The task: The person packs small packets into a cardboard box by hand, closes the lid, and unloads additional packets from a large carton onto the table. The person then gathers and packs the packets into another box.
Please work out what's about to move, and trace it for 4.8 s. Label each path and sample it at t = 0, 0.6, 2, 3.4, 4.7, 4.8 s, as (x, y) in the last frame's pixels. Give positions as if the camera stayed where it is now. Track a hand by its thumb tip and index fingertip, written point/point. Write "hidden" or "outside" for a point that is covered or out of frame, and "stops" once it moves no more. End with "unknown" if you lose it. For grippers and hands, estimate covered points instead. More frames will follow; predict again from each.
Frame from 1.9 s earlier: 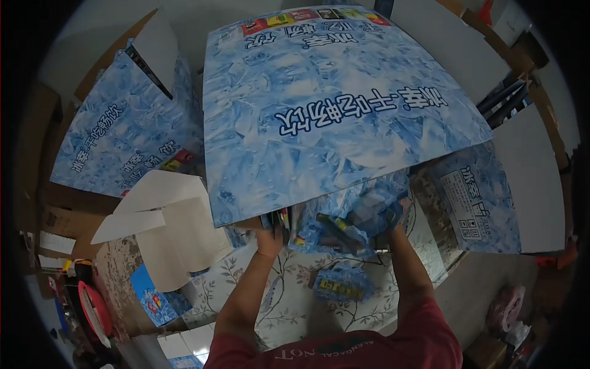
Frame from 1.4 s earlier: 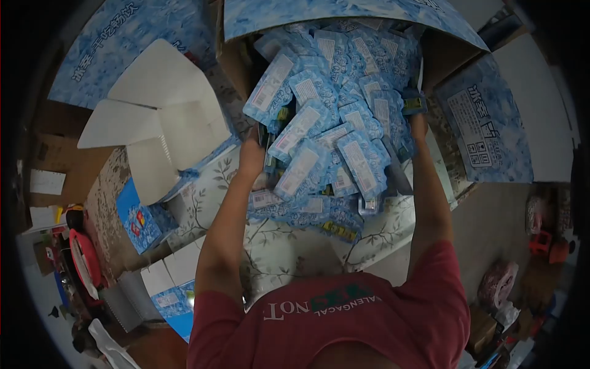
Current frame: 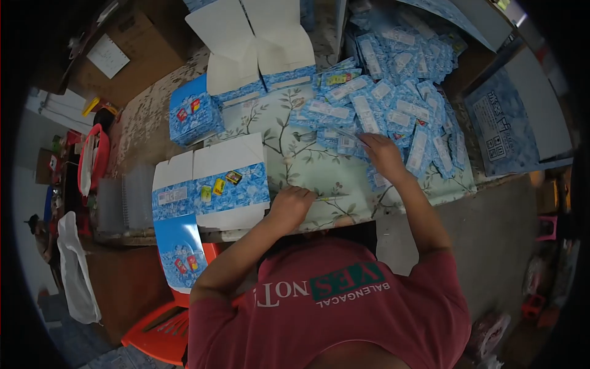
stack of flat blue and white box blanks: (208, 192) (208, 192) (208, 192) (208, 192) (165, 205) (163, 206)
small bunch of blue packets: (323, 197) (327, 195) (326, 195) (311, 192) (233, 178) (231, 177)
left hand: (304, 208)/(307, 201) (309, 201)/(309, 192) (318, 212)/(309, 196) (145, 226)/(136, 230) (138, 246)/(147, 255) (136, 245)/(145, 255)
right hand: (360, 154)/(360, 138) (318, 126)/(313, 114) (329, 153)/(337, 132) (321, 203)/(320, 178) (228, 187)/(233, 163) (227, 187)/(231, 164)

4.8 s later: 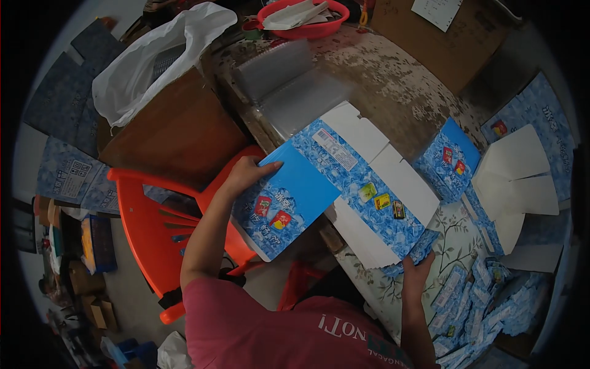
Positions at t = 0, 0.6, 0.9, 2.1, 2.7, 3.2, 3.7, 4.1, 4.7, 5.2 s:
open blue display box with white interior: (493, 184) (493, 184) (493, 184) (493, 184) (429, 257) (427, 254) (427, 254) (420, 251) (421, 245) (421, 245)
stack of flat blue and white box blanks: (352, 183) (331, 158) (327, 153) (332, 155) stops
small bunch of blue packets: (417, 252) (396, 229) (388, 220) (416, 252) (469, 301) (406, 262) (405, 268) (400, 274) (408, 269) (408, 269)
left hand: (281, 165)/(266, 171) (260, 138)/(246, 143) (257, 131)/(244, 137) (456, 173)/(476, 165) (404, 292)/(409, 292) (390, 322)/(397, 322) (400, 318)/(407, 316) (402, 305)/(411, 301) (433, 328)/(454, 299) (430, 307)/(448, 290)
right hand: (407, 255)/(426, 242) (387, 229)/(407, 219) (379, 219)/(402, 211) (422, 277)/(438, 260) (467, 330)/(490, 306) (414, 294)/(423, 268) (407, 275)/(418, 257) (432, 290)/(437, 276) (480, 319)/(477, 323) (446, 322)/(449, 320)

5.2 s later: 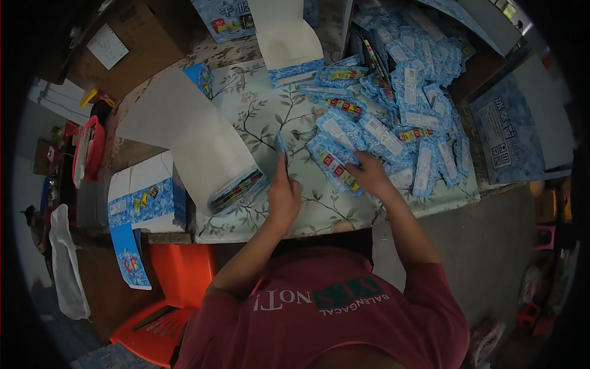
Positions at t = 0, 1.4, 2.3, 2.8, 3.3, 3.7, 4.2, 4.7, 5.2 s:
open blue display box with white interior: (218, 168) (218, 168) (218, 168) (218, 168) (218, 168) (218, 168) (218, 168) (228, 166) (221, 153)
thick stack of blue packets: (281, 152) (315, 199) (324, 176) (328, 177) (333, 188) (331, 187) (331, 180) (175, 143) (209, 165)
left hand: (294, 181)/(280, 154) (298, 209)/(296, 201) (304, 193)/(305, 184) (319, 191)/(317, 165) (318, 211)/(319, 191) (310, 208)/(307, 179) (334, 196)/(319, 149) (197, 185)/(200, 178) (191, 177)/(194, 167)
right hand: (347, 164)/(352, 159) (363, 141)/(336, 131) (316, 147)/(316, 147) (332, 77)/(323, 71) (361, 162)/(364, 150) (360, 179)/(355, 159) (346, 204)/(340, 161) (212, 157)/(211, 107) (221, 162)/(206, 130)

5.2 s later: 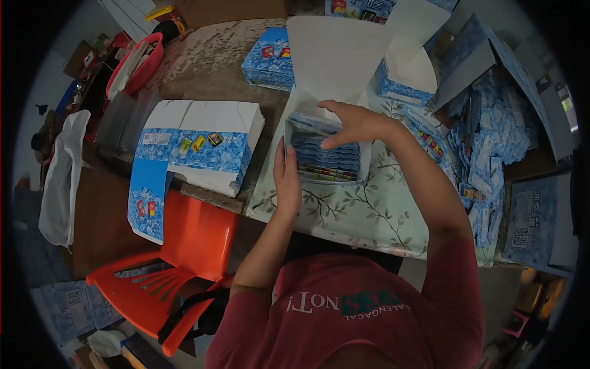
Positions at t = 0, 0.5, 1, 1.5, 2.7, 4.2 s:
open blue display box with white interior: (328, 137) (329, 135) (333, 142) (311, 140) stops
thick stack of blue packets: (324, 146) (325, 145) (332, 158) (322, 151) stops
thick stack of blue packets: hidden hidden hidden hidden (417, 181) (428, 213)
left hand: (289, 147)/(288, 136) (291, 147)/(289, 137) (294, 149)/(293, 140) (260, 147)/(259, 140) (400, 186)/(407, 173) (414, 211)/(418, 206)
right hand: (326, 147)/(320, 105) (309, 126)/(317, 118) (312, 130)/(317, 137) (414, 116)/(418, 107) (441, 186)/(447, 172) (451, 197)/(449, 187)

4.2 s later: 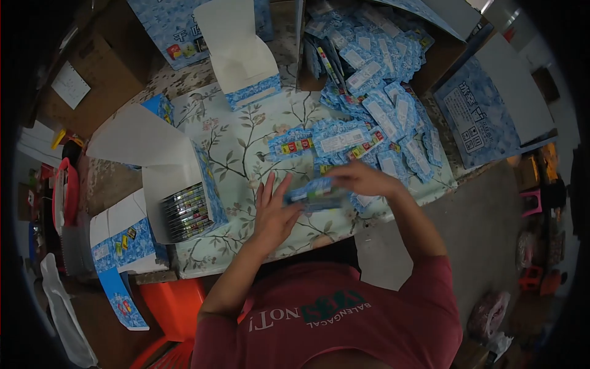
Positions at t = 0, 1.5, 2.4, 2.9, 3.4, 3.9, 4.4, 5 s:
open blue display box with white interior: (181, 198) (181, 198) (175, 202) (181, 193) (186, 198) (197, 194) (202, 196) (202, 196)
thick stack of blue packets: (184, 206) (184, 206) (188, 207) (192, 203) (197, 202) (207, 210) stops
thick stack of blue packets: (315, 196) (283, 198) (184, 158) (177, 178) (177, 182) (197, 182) (200, 175) (200, 175)
thin bunch of blue packets: hidden hidden hidden hidden hidden hidden (364, 192) (341, 172)
left hand: (295, 205)/(294, 199) (268, 214)/(266, 201) (182, 201)/(166, 188) (188, 210)/(171, 199) (190, 212)/(174, 197) (169, 220)/(170, 211) (195, 235)/(178, 215) (331, 200)/(327, 173)
right hand: (339, 161)/(331, 154) (305, 149)/(299, 123) (196, 185)/(198, 145) (171, 189)/(166, 164) (185, 191)/(174, 169) (187, 193)/(182, 174) (355, 147)/(365, 126) (346, 165)/(359, 148)

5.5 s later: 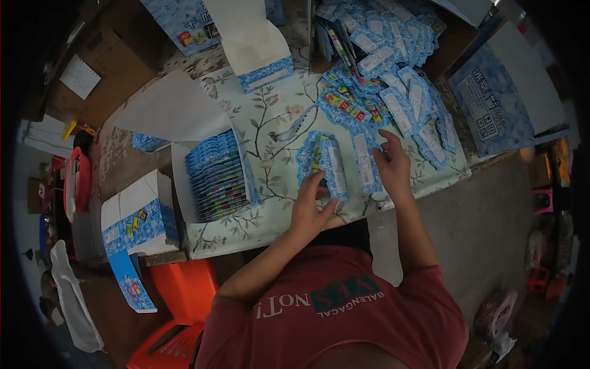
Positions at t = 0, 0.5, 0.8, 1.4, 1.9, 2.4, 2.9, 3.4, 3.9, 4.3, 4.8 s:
open blue display box with white interior: (215, 177) (215, 177) (215, 177) (215, 177) (215, 177) (215, 177) (215, 177) (224, 183) (249, 170) stops
thick stack of blue packets: (213, 154) (213, 154) (213, 154) (213, 154) (213, 154) (224, 159) (220, 159) (249, 155) stops
thin bunch of blue packets: (332, 169) (350, 173) (325, 195) (321, 177) (301, 181) (193, 124) (195, 139) (238, 135) stops
left hand: (332, 203)/(326, 174) (325, 181)/(334, 173) (313, 216)/(318, 210) (306, 189)/(304, 176) (269, 205)/(240, 173) (226, 162)/(219, 141) (209, 172)/(199, 151) (182, 191)/(179, 183) (207, 158)/(200, 152) (221, 142)/(222, 140) (218, 163)/(208, 159)
right hand: (374, 152)/(379, 133) (396, 163)/(389, 154) (347, 176)/(350, 171) (333, 147)/(332, 124) (313, 184)/(308, 172) (198, 123)/(201, 112) (197, 134)/(195, 124) (246, 152)/(259, 152) (275, 124)/(282, 127) (253, 130)/(258, 120) (259, 145)/(271, 122)

